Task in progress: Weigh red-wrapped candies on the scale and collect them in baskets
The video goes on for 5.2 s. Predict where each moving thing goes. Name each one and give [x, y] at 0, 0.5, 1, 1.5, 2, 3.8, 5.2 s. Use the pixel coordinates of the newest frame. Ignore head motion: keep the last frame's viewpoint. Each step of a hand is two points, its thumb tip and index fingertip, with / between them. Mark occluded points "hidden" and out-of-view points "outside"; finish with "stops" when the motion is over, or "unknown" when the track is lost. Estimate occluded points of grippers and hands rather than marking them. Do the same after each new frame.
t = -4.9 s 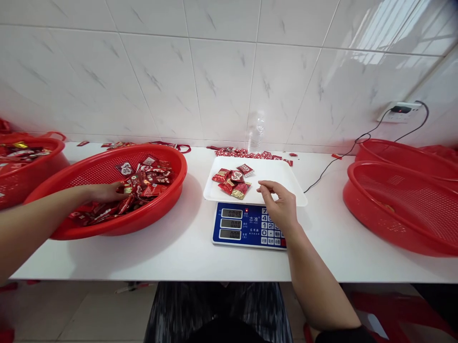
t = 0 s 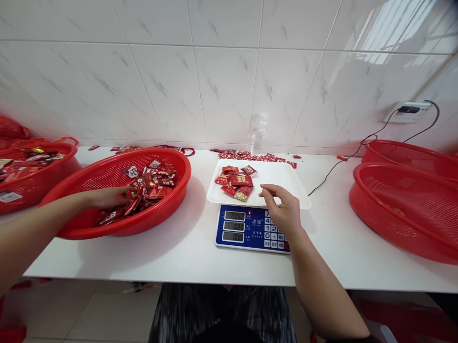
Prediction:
red perforated plastic basket: [408, 210] [408, 210] [408, 210] [408, 210] [408, 210] [398, 204] [354, 204]
handful of red-wrapped candies: [235, 183] [235, 183] [235, 183] [224, 181] [220, 178] hidden [351, 207]
red and gold candy packet: hidden hidden hidden hidden hidden [239, 186] [261, 163]
left hand: [135, 198]/[136, 193] [135, 202]/[132, 204] unknown
right hand: [266, 192]/[260, 187] [265, 192]/[260, 186] [262, 191]/[258, 185] [222, 197]/[224, 172] [217, 191]/[217, 178] [325, 181]/[335, 184] [259, 163]/[263, 169]

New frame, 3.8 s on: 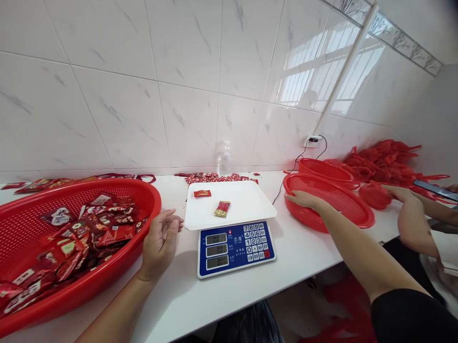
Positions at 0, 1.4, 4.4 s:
red perforated plastic basket: [328, 201] [313, 204] [313, 204]
red and gold candy packet: [223, 209] [237, 185] hidden
right hand: [284, 194]/[291, 195] [234, 186]/[238, 191] [238, 250]/[230, 245]

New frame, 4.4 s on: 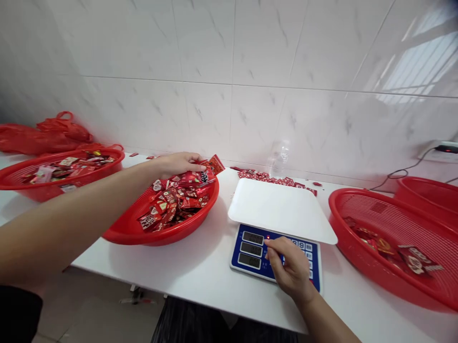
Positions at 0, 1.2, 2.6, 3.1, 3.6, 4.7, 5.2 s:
bunch of red candy packets: hidden [256, 181] [248, 195] stops
dark red candy packet: hidden hidden hidden [307, 226] [276, 192] [256, 197] [256, 197]
right hand: [271, 252]/[264, 245] [285, 238]/[281, 230] unknown

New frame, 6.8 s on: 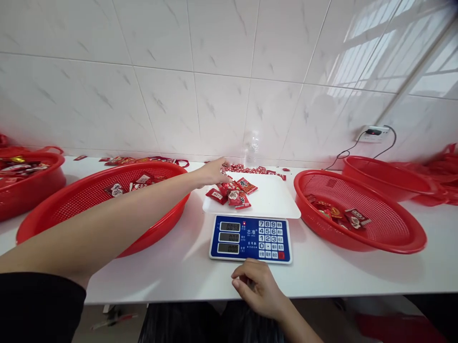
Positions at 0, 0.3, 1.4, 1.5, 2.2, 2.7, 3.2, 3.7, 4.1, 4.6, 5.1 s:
red candy packet with white label: hidden hidden hidden hidden [229, 162] [205, 204] [193, 211] [194, 213] stops
handful of red candy packets: hidden hidden hidden hidden hidden hidden [230, 190] [229, 189] [232, 190] [299, 167] hidden
left hand: [233, 182]/[232, 169] [232, 177]/[230, 166] [199, 182]/[200, 180] unknown
right hand: [234, 283]/[232, 283] [235, 282]/[233, 282] [235, 283]/[233, 283] [234, 283]/[232, 283] [235, 284]/[233, 283] [234, 281]/[233, 281] [235, 270]/[233, 270] [216, 208]/[219, 187] [227, 193]/[225, 191] [294, 167]/[294, 166] [259, 189]/[262, 172]

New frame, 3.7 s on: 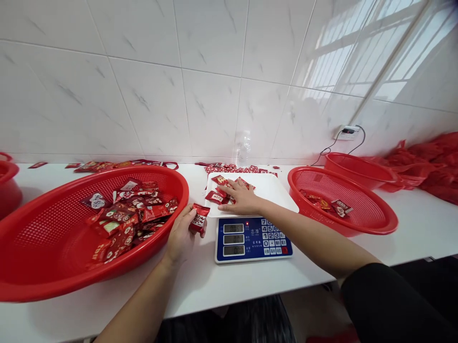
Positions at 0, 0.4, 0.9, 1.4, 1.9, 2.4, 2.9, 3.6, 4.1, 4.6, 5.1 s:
handful of red candy packets: [230, 190] [233, 191] [295, 165] hidden hidden hidden hidden hidden hidden hidden hidden
three red candy packets: hidden [222, 189] [222, 189] [222, 189] [210, 186] [247, 170] hidden hidden hidden hidden hidden
bunch of red and cream candy packets: hidden hidden hidden hidden hidden hidden hidden hidden hidden [121, 223] [103, 222]
left hand: [198, 209]/[201, 216] [200, 210]/[203, 217] [201, 211]/[204, 218] [200, 211]/[203, 221] [198, 211]/[203, 220] [200, 212]/[205, 219] [205, 214]/[210, 216] [138, 220]/[137, 216] [129, 235]/[135, 211] [131, 233]/[127, 222] [115, 226]/[114, 217]
right hand: [219, 211]/[219, 188] [228, 194]/[225, 192] [291, 165]/[290, 164] [259, 188]/[259, 171] [214, 194]/[212, 187] [253, 174]/[252, 173] [309, 185]/[310, 181] [247, 288]/[238, 284] [243, 284]/[237, 282] stops

